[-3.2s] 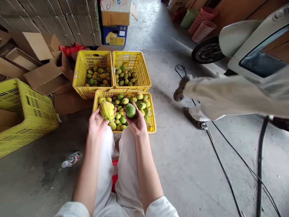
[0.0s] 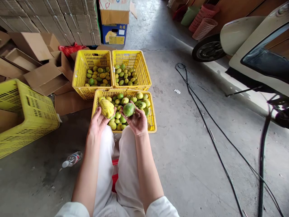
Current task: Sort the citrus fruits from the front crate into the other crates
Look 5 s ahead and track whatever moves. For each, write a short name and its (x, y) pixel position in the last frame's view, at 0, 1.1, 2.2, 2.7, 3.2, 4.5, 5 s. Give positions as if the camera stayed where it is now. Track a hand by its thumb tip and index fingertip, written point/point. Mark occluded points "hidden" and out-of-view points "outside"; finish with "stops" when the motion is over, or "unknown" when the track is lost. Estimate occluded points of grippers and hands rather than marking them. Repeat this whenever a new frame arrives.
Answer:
large bumpy yellow lemon: (107, 108) (105, 112) (104, 108) (96, 89) (88, 69) stops
left hand: (100, 105)/(102, 100) (100, 104)/(103, 104) (99, 103)/(101, 101) outside (121, 76)/(112, 73) (114, 110)/(115, 103) unknown
right hand: (134, 106)/(132, 101) (129, 108)/(129, 105) (143, 107)/(139, 102) (145, 106)/(141, 102) (152, 106)/(149, 101) (162, 103)/(160, 98) (154, 99)/(153, 96)

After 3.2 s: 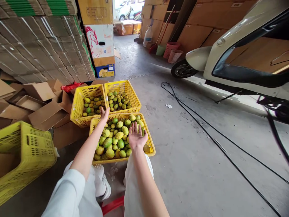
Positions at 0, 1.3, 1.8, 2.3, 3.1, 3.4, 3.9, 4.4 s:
large yellow-green lemon: hidden hidden hidden (125, 130) (135, 126) stops
left hand: (111, 106)/(105, 104) (110, 136)/(111, 129) unknown
right hand: (143, 129)/(140, 125) (152, 126)/(149, 121) (144, 122)/(142, 120) (124, 123)/(121, 125) (136, 120)/(133, 119) (136, 120)/(132, 119) (138, 121)/(134, 119) (136, 121)/(135, 120)

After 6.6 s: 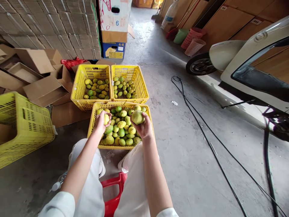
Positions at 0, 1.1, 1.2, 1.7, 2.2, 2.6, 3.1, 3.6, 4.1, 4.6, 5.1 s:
small yellow-green lemon: (106, 119) (108, 121) (108, 121) (111, 117) (114, 115) (112, 119) (111, 119) (114, 119) stops
left hand: (109, 111)/(109, 114) (110, 115)/(109, 115) (110, 115)/(109, 115) (110, 112)/(113, 112) (114, 110)/(113, 112) (112, 113)/(113, 113) (112, 114)/(113, 112) (115, 115)/(113, 113) (115, 115)/(113, 115) (112, 115)/(113, 112) (116, 115)/(115, 114)
right hand: (140, 112)/(139, 112) (133, 113)/(135, 114) (134, 113)/(136, 114) (140, 111)/(139, 112) (141, 110)/(138, 111) (134, 115)/(137, 112) (136, 113)/(137, 112) (144, 114)/(141, 115) unknown

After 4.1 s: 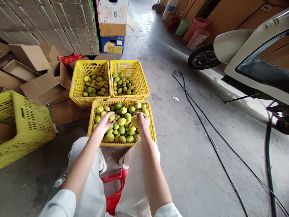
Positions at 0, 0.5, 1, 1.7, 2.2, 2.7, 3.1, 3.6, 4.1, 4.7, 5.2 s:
large yellow-green lemon: (137, 118) (133, 117) (139, 116) (141, 117) (140, 119) (135, 120) (135, 120) (134, 117) (131, 113) (135, 113) (138, 114)

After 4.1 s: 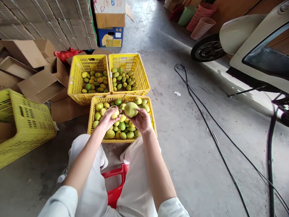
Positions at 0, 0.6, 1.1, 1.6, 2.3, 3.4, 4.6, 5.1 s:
large yellow-green lemon: (131, 110) (134, 109) (138, 110) (138, 106) (137, 107) (137, 111) (136, 112) (137, 109)
left hand: (119, 108)/(116, 108) (117, 106)/(114, 106) (117, 105)/(114, 106) (116, 103)/(116, 104) (113, 105)/(116, 103) (117, 108)/(115, 108) (114, 103)/(117, 105) (121, 109)/(116, 107)
right hand: (133, 107)/(134, 104) (141, 102)/(137, 101) (143, 103)/(140, 100) (144, 103)/(141, 100) (142, 105)/(139, 100) (139, 106)/(137, 102) (136, 104)/(137, 104) (137, 105)/(138, 104)

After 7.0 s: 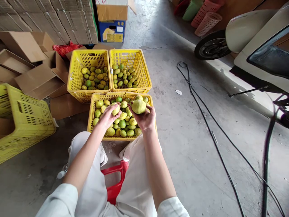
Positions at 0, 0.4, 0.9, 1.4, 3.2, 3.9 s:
small yellow-green lemon: (115, 109) (118, 109) (116, 111) (109, 101) (102, 111) (106, 112)
left hand: (120, 104)/(117, 104) (122, 105)/(119, 103) (120, 105)/(116, 105) (106, 97)/(105, 95) (101, 106)/(100, 106) (103, 108)/(104, 106)

